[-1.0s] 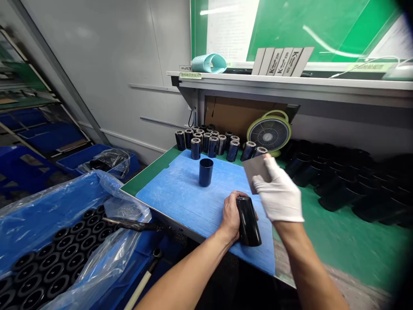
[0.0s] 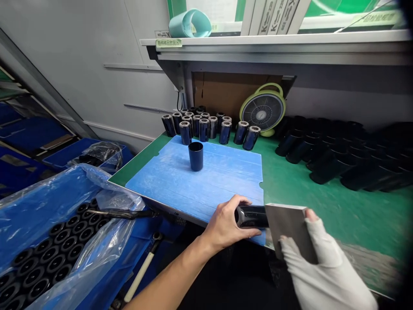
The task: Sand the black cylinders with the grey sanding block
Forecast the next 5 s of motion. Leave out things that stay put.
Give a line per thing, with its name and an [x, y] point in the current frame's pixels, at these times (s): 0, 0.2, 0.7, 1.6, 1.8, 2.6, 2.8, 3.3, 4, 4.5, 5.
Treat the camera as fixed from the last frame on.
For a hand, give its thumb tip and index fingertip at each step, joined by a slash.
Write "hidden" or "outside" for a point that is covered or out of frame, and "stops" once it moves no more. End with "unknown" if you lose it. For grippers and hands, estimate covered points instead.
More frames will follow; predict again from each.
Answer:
grey sanding block: [290, 232] [264, 220] [262, 231] [266, 191] [267, 204] [273, 205] [283, 237] [279, 225] [280, 193] [283, 221] [302, 177]
left hand: [262, 233]/[253, 206] [259, 225]/[255, 210] stops
right hand: [291, 246]/[303, 215] [271, 236]/[280, 206] [265, 224]/[276, 195] [277, 216]/[284, 188] [275, 219]/[281, 190] [283, 214]/[291, 190] [283, 217]/[286, 192] [281, 219]/[287, 194] [291, 213]/[294, 189] [286, 212]/[287, 187] [300, 175]/[308, 158]

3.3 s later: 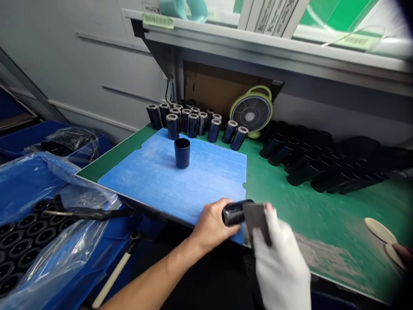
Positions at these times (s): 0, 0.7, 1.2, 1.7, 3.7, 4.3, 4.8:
glossy black cylinder: [237, 213] [239, 212] [239, 216] [241, 213] [230, 196] [229, 191] [226, 193]
grey sanding block: [257, 224] [261, 193] [261, 221] [282, 180] [265, 225] [245, 214] [237, 190]
left hand: [238, 225]/[239, 206] [238, 225]/[240, 205] [237, 226]/[240, 207] [238, 224]/[239, 206] [222, 165]/[230, 174] stops
right hand: [259, 218]/[267, 195] [269, 213]/[274, 191] [265, 212]/[268, 188] [280, 178]/[289, 162] [266, 236]/[279, 213] [249, 229]/[256, 207] [247, 211]/[256, 190]

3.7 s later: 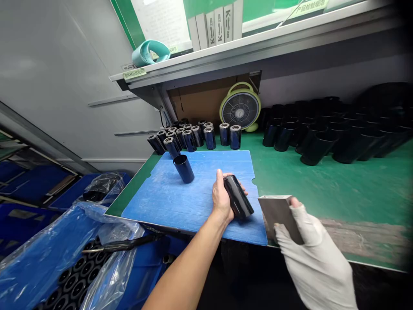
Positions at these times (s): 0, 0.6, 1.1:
grey sanding block: [280, 220] [253, 213] [237, 190]
right hand: [285, 231]/[292, 202] [264, 228]/[259, 203] [255, 209]/[252, 185]

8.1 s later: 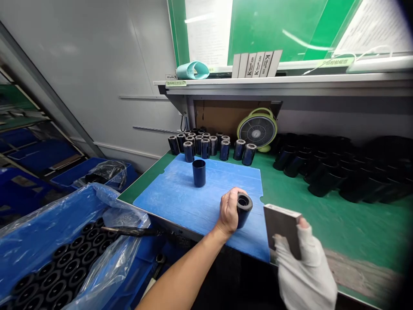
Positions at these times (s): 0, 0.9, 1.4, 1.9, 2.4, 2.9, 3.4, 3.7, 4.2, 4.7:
glossy black cylinder: [243, 210] [243, 212] [243, 216] [248, 215] [243, 210] [245, 214] [252, 229] [253, 224] [244, 229] [244, 227]
grey sanding block: [283, 230] [277, 236] [266, 199] [308, 254] [276, 247] [272, 248] [268, 250] [265, 251] [251, 229] [247, 216]
left hand: [234, 192]/[249, 203] [233, 191]/[249, 203] [231, 187]/[247, 200] [230, 183]/[245, 192] [228, 183]/[242, 191] [239, 200]/[238, 196] [262, 244]/[254, 219] [257, 238]/[254, 218] [255, 236]/[253, 221] [255, 235]/[252, 222]
right hand: [275, 241]/[301, 224] [276, 240]/[295, 217] [265, 205]/[278, 182] [306, 259]/[332, 237] [279, 253]/[293, 232] unknown

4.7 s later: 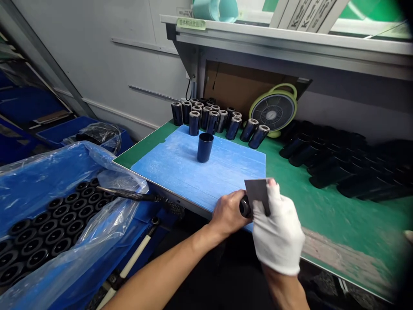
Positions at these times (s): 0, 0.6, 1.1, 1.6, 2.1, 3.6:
glossy black cylinder: [247, 205] [245, 203] [257, 204] [248, 204] [258, 204] [251, 204]
grey sanding block: [257, 196] [256, 193] [297, 183] [261, 191] [268, 226] [262, 216]
right hand: [266, 220]/[280, 196] [263, 215]/[277, 191] [290, 184]/[317, 162] [270, 217]/[282, 193] [265, 214]/[280, 191] [266, 214]/[279, 191]

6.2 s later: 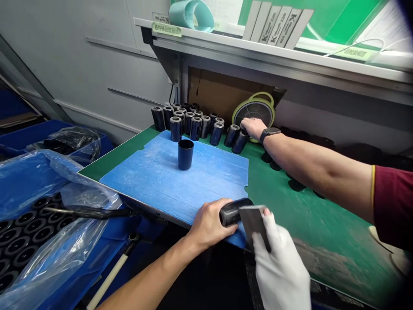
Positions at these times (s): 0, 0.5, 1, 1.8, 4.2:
glossy black cylinder: [235, 212] [229, 210] [236, 211] [233, 206] [238, 194]
grey sanding block: [254, 227] [247, 206] [283, 192] [254, 199] hidden
left hand: [233, 225]/[237, 203] [234, 225]/[235, 203] [238, 227]/[234, 203] [236, 221]/[235, 201] [240, 175]/[242, 171]
right hand: [258, 222]/[261, 195] [250, 205]/[251, 183] [282, 190]/[299, 175] [258, 210]/[265, 188] unknown

